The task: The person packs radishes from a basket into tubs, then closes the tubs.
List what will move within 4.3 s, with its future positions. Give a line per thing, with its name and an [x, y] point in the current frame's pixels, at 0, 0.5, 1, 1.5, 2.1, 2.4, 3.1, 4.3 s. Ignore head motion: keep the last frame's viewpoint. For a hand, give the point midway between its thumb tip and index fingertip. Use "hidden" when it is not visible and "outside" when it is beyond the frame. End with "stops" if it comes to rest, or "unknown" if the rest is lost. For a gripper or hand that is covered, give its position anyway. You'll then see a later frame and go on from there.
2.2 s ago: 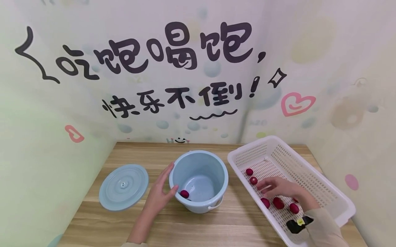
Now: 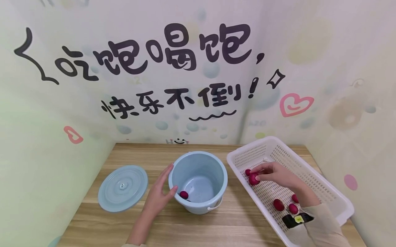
red radish: [254, 178] [243, 174] [231, 172] [223, 174] [191, 185] stops
right hand: [252, 175] [242, 171] [231, 169] [223, 170] [222, 169] [232, 171] [260, 178] [268, 188]

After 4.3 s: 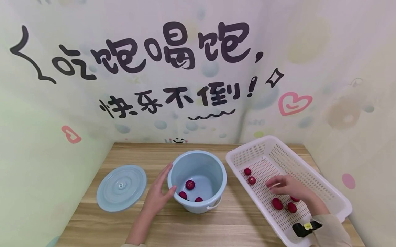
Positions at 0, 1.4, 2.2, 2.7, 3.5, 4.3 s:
red radish: [277, 204] [270, 197] [261, 181] [247, 175] [190, 179] [190, 179]
right hand: [267, 187] [270, 195] [261, 178] [247, 172] [225, 165] [256, 159]

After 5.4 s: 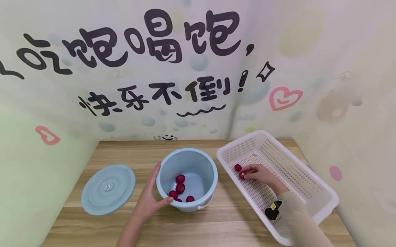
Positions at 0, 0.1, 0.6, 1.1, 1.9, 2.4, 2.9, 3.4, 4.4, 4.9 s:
red radish: [243, 176] [243, 176] [243, 174] [243, 168] [232, 162] [221, 164] [213, 167] [191, 199] stops
right hand: [241, 174] [242, 174] [242, 173] [243, 168] [234, 161] [223, 162] [213, 165] [215, 163] [231, 157] [236, 157]

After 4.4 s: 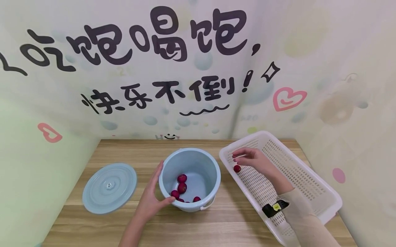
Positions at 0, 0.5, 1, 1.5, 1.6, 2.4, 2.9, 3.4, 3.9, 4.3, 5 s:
red radish: [237, 168] [237, 168] [237, 168] [237, 168] [237, 168] [240, 159] [219, 162] [202, 181] stops
red radish: [289, 194] [289, 194] [289, 194] [289, 194] [289, 194] [289, 194] [289, 194] [289, 194] [289, 194] [289, 194] [280, 190]
right hand: [234, 158] [239, 157] [239, 161] [236, 168] [236, 168] [239, 160] [217, 161] [219, 161] [257, 166] [277, 169] [278, 189]

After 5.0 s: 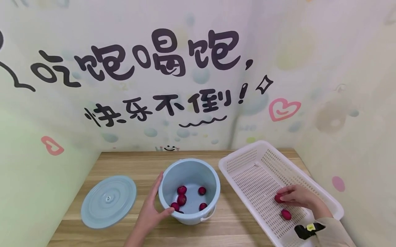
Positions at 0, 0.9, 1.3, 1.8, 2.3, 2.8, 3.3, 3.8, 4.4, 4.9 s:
red radish: [279, 198] [252, 177] [230, 177] [191, 194] stops
red radish: [286, 215] [286, 215] [286, 215] [286, 215] [286, 215] [286, 215] [286, 215] [285, 214] [281, 215] [262, 190]
right hand: [278, 197] [252, 176] [230, 175] [223, 176] [246, 172] [267, 178] [277, 196] [281, 211] [278, 211] [261, 188]

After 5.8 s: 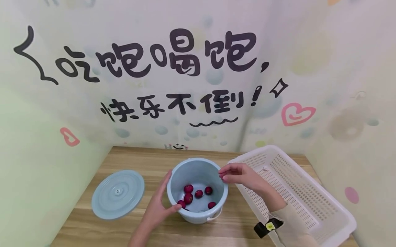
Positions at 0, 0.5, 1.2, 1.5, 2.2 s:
left hand: [176, 187] [141, 173] [92, 190] [96, 190] [88, 190]
right hand: [220, 175] [191, 168] [134, 187] [139, 191] [136, 195]

